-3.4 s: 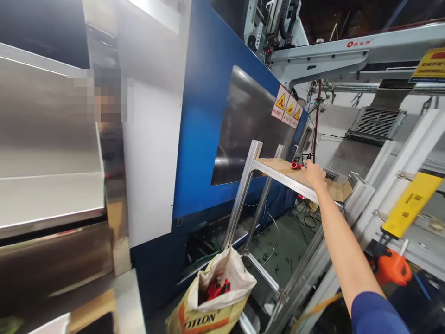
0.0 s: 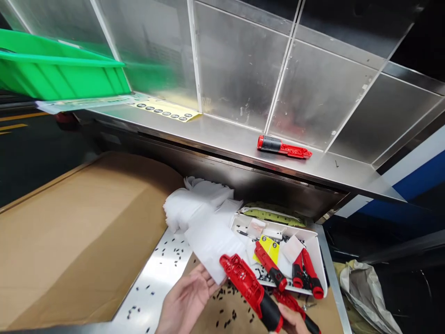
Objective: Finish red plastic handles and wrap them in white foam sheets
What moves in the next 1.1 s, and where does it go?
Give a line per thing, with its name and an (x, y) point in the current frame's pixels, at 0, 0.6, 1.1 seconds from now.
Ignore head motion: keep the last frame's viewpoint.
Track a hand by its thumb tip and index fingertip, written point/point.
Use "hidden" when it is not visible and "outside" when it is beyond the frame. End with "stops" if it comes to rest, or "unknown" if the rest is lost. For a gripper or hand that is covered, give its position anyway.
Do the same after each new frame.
white foam sheet: (213, 247) (236, 290) (250, 327)
left hand: (206, 267)/(217, 254) (224, 295)/(233, 287) outside/(261, 323)

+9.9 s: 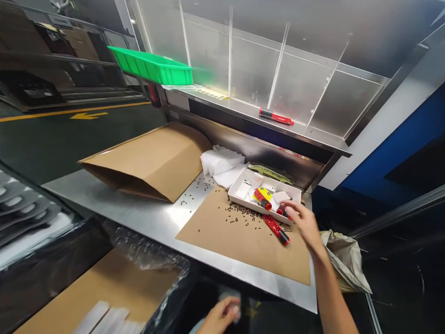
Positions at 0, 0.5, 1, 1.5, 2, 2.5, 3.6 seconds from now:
red and black plastic handle: (263, 199) (256, 206) (234, 237) (238, 233) (237, 223) (244, 223) (251, 220)
small metal trimming knife: hidden hidden (286, 225) (286, 225) (286, 225) (286, 225) (292, 233)
left hand: (241, 310)/(242, 308) (228, 262)/(235, 251) (244, 224)/(246, 224) (254, 219)/(254, 221) (251, 212)/(251, 214) (256, 211)/(256, 213) (260, 212)/(261, 211)
right hand: (274, 208)/(276, 203) (265, 214)/(264, 207) (260, 243)/(258, 242) (263, 228)/(261, 232) (271, 225)/(269, 228) (270, 228)/(262, 219) (292, 232)/(294, 229)

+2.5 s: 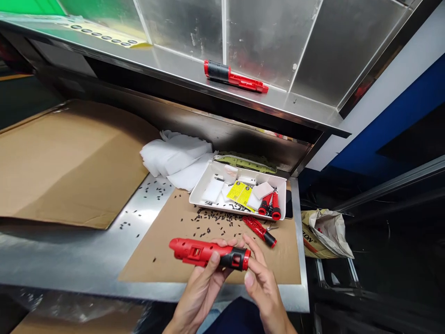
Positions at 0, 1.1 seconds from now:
red and black plastic handle: (210, 255) (225, 236)
left hand: (219, 253)/(222, 247) (232, 235)/(235, 227)
right hand: (244, 279)/(233, 253) (279, 231)/(281, 226)

